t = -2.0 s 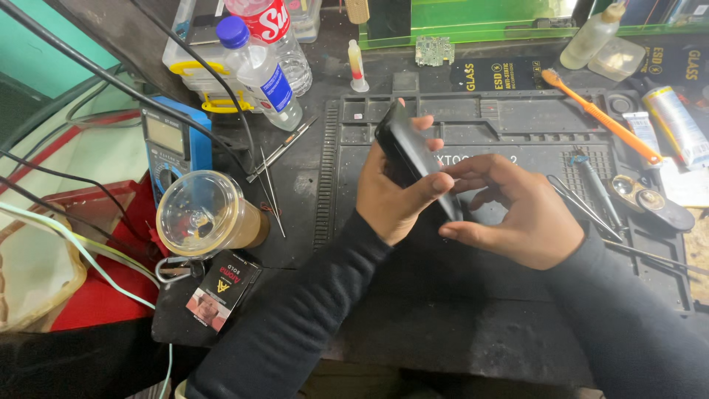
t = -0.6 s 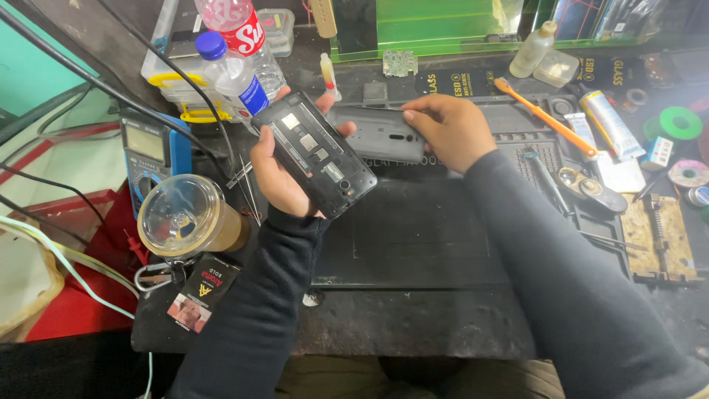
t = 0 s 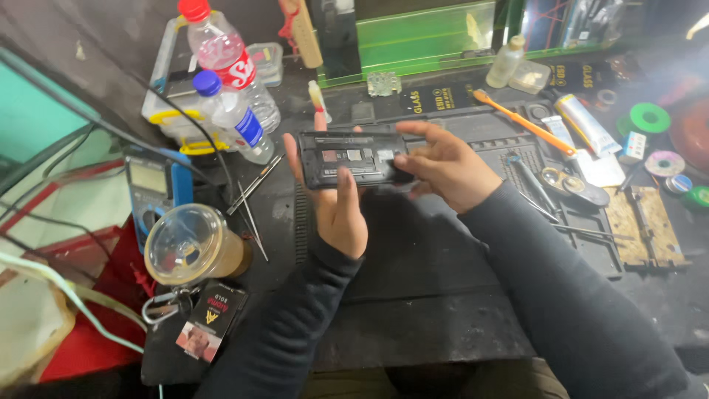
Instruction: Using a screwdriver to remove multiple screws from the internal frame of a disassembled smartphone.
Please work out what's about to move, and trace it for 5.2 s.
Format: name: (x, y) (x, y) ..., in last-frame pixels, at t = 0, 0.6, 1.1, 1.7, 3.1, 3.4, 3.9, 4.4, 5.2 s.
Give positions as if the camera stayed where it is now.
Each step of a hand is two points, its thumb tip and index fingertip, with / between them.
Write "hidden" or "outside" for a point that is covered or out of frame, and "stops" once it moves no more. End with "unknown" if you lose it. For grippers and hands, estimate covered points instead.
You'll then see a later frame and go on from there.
black smartphone body: (354, 160) (394, 188) (396, 182) (385, 179) (349, 183) (354, 179) stops
gray precision screwdriver: (534, 185) (534, 185) (524, 159) (454, 112) (450, 193) stops
small white SIM card: (385, 155) hidden hidden hidden (362, 189) (369, 194) (371, 196) (368, 191) (373, 192)
left hand: (341, 168)/(285, 137) (424, 194)/(413, 194) (416, 190)/(423, 185) (349, 167)/(407, 162) (325, 196)/(359, 155) (362, 188)/(344, 150) (374, 203)/(349, 155) (370, 212)/(341, 152) (366, 205)/(341, 150)
right hand: (399, 161)/(398, 127) (518, 91)/(522, 87) (530, 169)/(536, 175) (446, 111)/(447, 102) (394, 238)/(375, 195) (404, 220)/(382, 201) (406, 228)/(385, 202) (404, 218)/(378, 198) (402, 216)/(380, 197)

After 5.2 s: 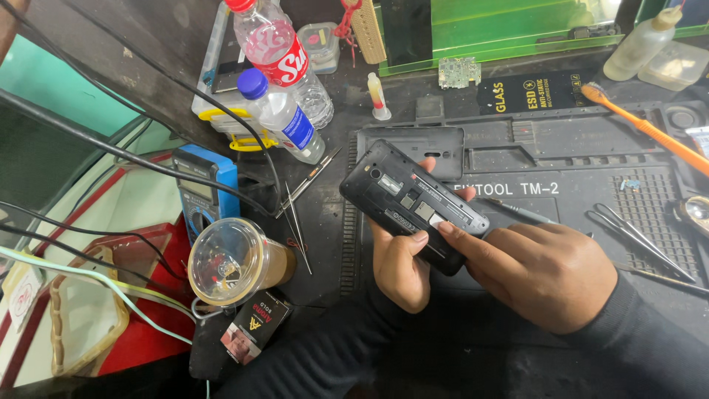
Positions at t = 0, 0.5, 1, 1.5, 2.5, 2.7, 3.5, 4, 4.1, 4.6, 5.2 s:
black smartphone body: (414, 206) (417, 198) (421, 184) (424, 173) (461, 199) (481, 204) (404, 190) (357, 179) (357, 181) (388, 184) (446, 203)
gray precision screwdriver: (527, 214) (527, 214) (527, 214) (527, 214) hidden hidden hidden hidden hidden (527, 203) (583, 164)
small white SIM card: (436, 221) (441, 212) hidden hidden hidden hidden (497, 201) (436, 170) (422, 167) hidden hidden
left hand: (426, 242)/(400, 165) (444, 248)/(433, 165) (453, 230)/(434, 162) (436, 204)/(436, 144) (447, 228)/(448, 188) (472, 216)/(489, 196) (368, 171)/(395, 157) (315, 159)/(331, 146) (315, 161)/(333, 147) (334, 166)/(398, 154) (388, 186)/(458, 162)
right hand: (470, 253)/(445, 230) (469, 247)/(455, 221) (504, 200)/(467, 192) (484, 216)/(450, 200) (479, 235)/(474, 225) (485, 252)/(481, 235) (501, 200)/(497, 192) (445, 162)/(443, 153) (432, 157)/(427, 149) (508, 201)/(538, 201) (593, 162)/(584, 157)

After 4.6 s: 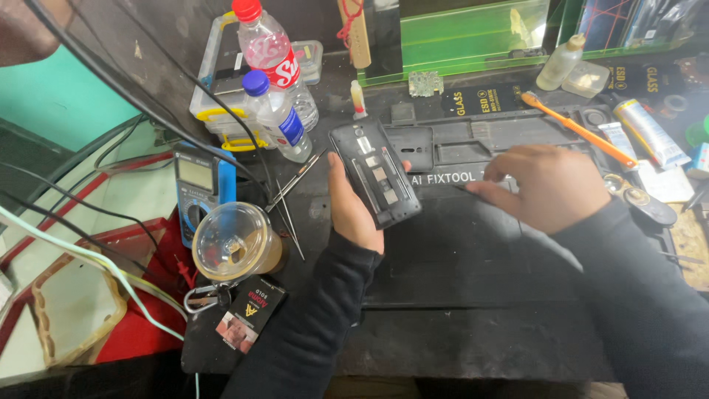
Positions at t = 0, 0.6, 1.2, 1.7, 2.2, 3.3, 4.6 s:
black smartphone body: (374, 173) (425, 182) (427, 187) (439, 196) (449, 212) (443, 217) (453, 233)
gray precision screwdriver: (487, 192) (532, 154) (497, 191) (509, 186) (514, 189) (500, 177) (516, 185)
left hand: (328, 157)/(382, 148) (378, 168)/(433, 149) (379, 175)/(432, 150) (401, 184)/(449, 170) (429, 191)/(449, 156) (430, 189)/(445, 153) (450, 191)/(471, 168)
right hand: (473, 185)/(496, 186) (534, 150)/(528, 147) (490, 191)/(484, 185) (503, 182)/(496, 177) (505, 190)/(504, 179) (500, 187)/(492, 179) (495, 193)/(495, 155)

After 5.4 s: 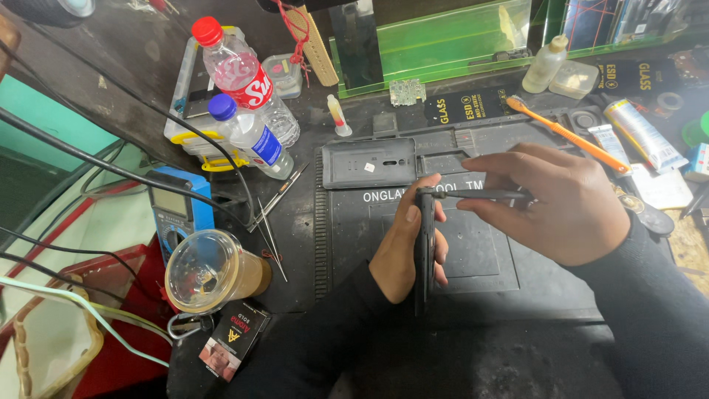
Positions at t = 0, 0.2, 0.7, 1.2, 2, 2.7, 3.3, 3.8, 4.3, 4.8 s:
black smartphone body: (424, 250) (424, 251) (423, 248) (421, 246) (420, 279) (413, 275) (416, 243) (395, 228) stops
gray precision screwdriver: (485, 194) (484, 194) (483, 193) (494, 176) hidden hidden hidden (468, 180) (472, 179) (463, 194)
left hand: (413, 206)/(438, 175) (413, 205)/(439, 175) (411, 205)/(437, 175) (402, 194)/(436, 180) (432, 241)/(472, 243) (422, 232)/(472, 237) (385, 205)/(427, 182) (351, 201)/(411, 169) (347, 201)/(415, 187) (359, 209)/(408, 172)
right hand: (466, 208)/(470, 169) (468, 197)/(471, 163) (468, 197)/(471, 167) (489, 170)/(483, 174) (363, 157)/(366, 160) (358, 132)/(356, 128) (516, 257)/(485, 244) (494, 188)/(449, 164) (470, 179)/(467, 175) (456, 196)/(458, 187)

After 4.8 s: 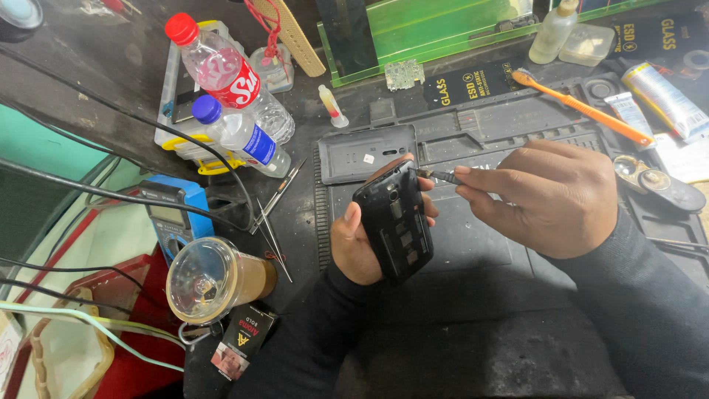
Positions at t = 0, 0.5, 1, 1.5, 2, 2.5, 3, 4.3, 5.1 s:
black smartphone body: (394, 222) (398, 223) (424, 237) (426, 241) (423, 245) (421, 245) (420, 243) (420, 238) (455, 252)
gray precision screwdriver: (469, 182) (469, 182) (489, 183) (489, 183) (484, 181) (482, 181) (478, 180) (499, 157) hidden
left hand: (358, 206)/(409, 161) (370, 207)/(410, 160) (412, 198)/(435, 169) (408, 189)/(442, 177) (408, 190)/(434, 178) (407, 190)/(433, 183) (404, 190)/(432, 181) (380, 185)/(417, 166) (423, 195)/(457, 194)
right hand: (462, 184)/(463, 175) (462, 187)/(464, 182) (465, 192)/(474, 164) (459, 200)/(470, 137) (473, 190)/(463, 138) (476, 192)/(464, 136) (474, 192)/(469, 139) (494, 155)/(475, 148) (350, 151)/(364, 151)

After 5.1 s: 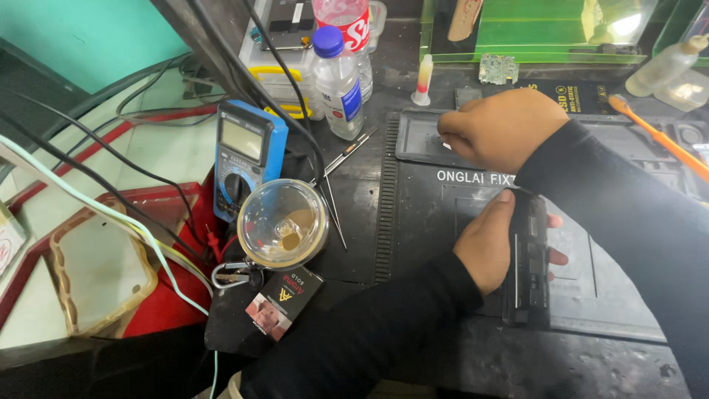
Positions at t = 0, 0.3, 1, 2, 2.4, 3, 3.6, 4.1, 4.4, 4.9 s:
black smartphone body: (526, 258) (526, 260) (492, 209) (493, 186) (494, 187) (522, 214) (509, 215) (510, 209) (508, 210) (494, 208)
gray precision screwdriver: hidden hidden (616, 166) (548, 209) (547, 212) (585, 222) (590, 213) (580, 208) (576, 208) (587, 198)
left hand: (510, 195)/(539, 202) (515, 193)/(541, 203) (467, 171)/(525, 163) (471, 162)/(516, 147) (479, 169)/(507, 136) (516, 183)/(517, 138) (505, 174)/(502, 137) (505, 173)/(502, 137) (501, 172)/(500, 137) (479, 163)/(490, 136)
right hand: (452, 131)/(461, 135) (453, 140)/(468, 143) (617, 184)/(618, 147) (544, 213)/(551, 206) (544, 217)/(554, 214) (563, 242)/(587, 230) (561, 239)/(617, 141) (556, 231)/(585, 154) (565, 215)/(575, 173) (574, 207)/(570, 188)

